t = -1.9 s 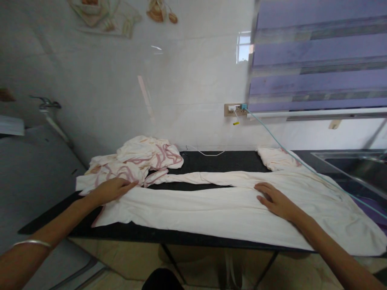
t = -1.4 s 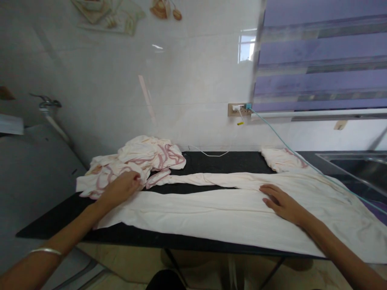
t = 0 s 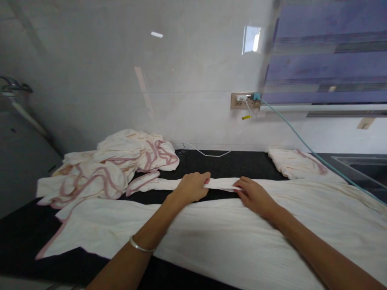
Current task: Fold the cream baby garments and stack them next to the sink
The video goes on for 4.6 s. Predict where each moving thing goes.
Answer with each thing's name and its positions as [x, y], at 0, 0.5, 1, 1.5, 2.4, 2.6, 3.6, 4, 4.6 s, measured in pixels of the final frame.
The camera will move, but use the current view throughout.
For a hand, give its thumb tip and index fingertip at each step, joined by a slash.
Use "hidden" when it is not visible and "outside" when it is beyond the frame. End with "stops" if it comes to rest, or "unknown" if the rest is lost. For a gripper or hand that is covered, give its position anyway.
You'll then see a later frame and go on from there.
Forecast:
cream pants with pink trim: [242, 222] [244, 230] [237, 226] [238, 226] [238, 224] [238, 224] [239, 224] [234, 224] [234, 222]
left hand: [204, 188]/[206, 185] [242, 212]/[248, 211] unknown
right hand: [237, 192]/[233, 189] [237, 189]/[238, 189] [234, 204]/[222, 196] [238, 188]/[232, 182] [238, 204]/[239, 182] [240, 205]/[240, 181] unknown

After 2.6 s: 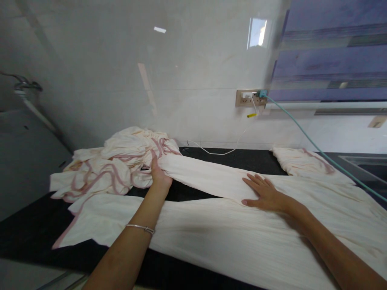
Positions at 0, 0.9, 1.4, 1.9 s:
left hand: [157, 152]/[166, 148] [143, 158]/[143, 152] [106, 161]/[116, 157] unknown

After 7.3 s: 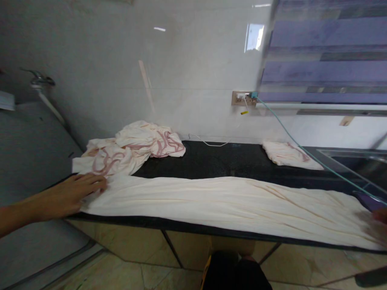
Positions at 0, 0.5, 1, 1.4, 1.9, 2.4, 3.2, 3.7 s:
cream pants with pink trim: hidden [220, 202] [218, 201] [212, 200] [203, 201] [195, 200] [187, 200] [202, 199]

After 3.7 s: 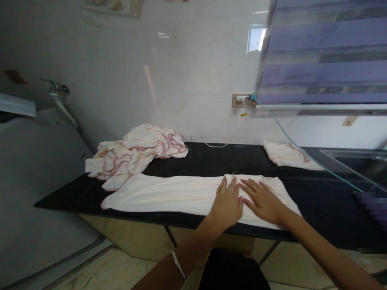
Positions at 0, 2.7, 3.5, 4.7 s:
cream pants with pink trim: [203, 197] [255, 203] [211, 197] [223, 199]
left hand: [242, 199]/[240, 185] [175, 180]/[166, 181] [173, 181]/[166, 181] [202, 174]/[198, 170]
right hand: [245, 201]/[238, 185] [323, 182]/[327, 185] [199, 180]/[201, 178] [190, 208]/[191, 186]

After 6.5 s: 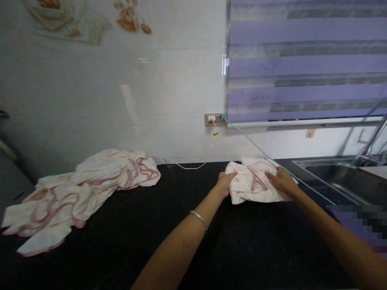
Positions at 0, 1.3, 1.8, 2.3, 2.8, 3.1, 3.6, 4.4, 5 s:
cream pants with pink trim: [255, 181] [266, 168] stops
right hand: [267, 172]/[270, 171] [283, 162]/[285, 164] [249, 174]/[250, 174] [206, 203]/[205, 205] [208, 204]/[207, 205] [208, 203]/[208, 204] stops

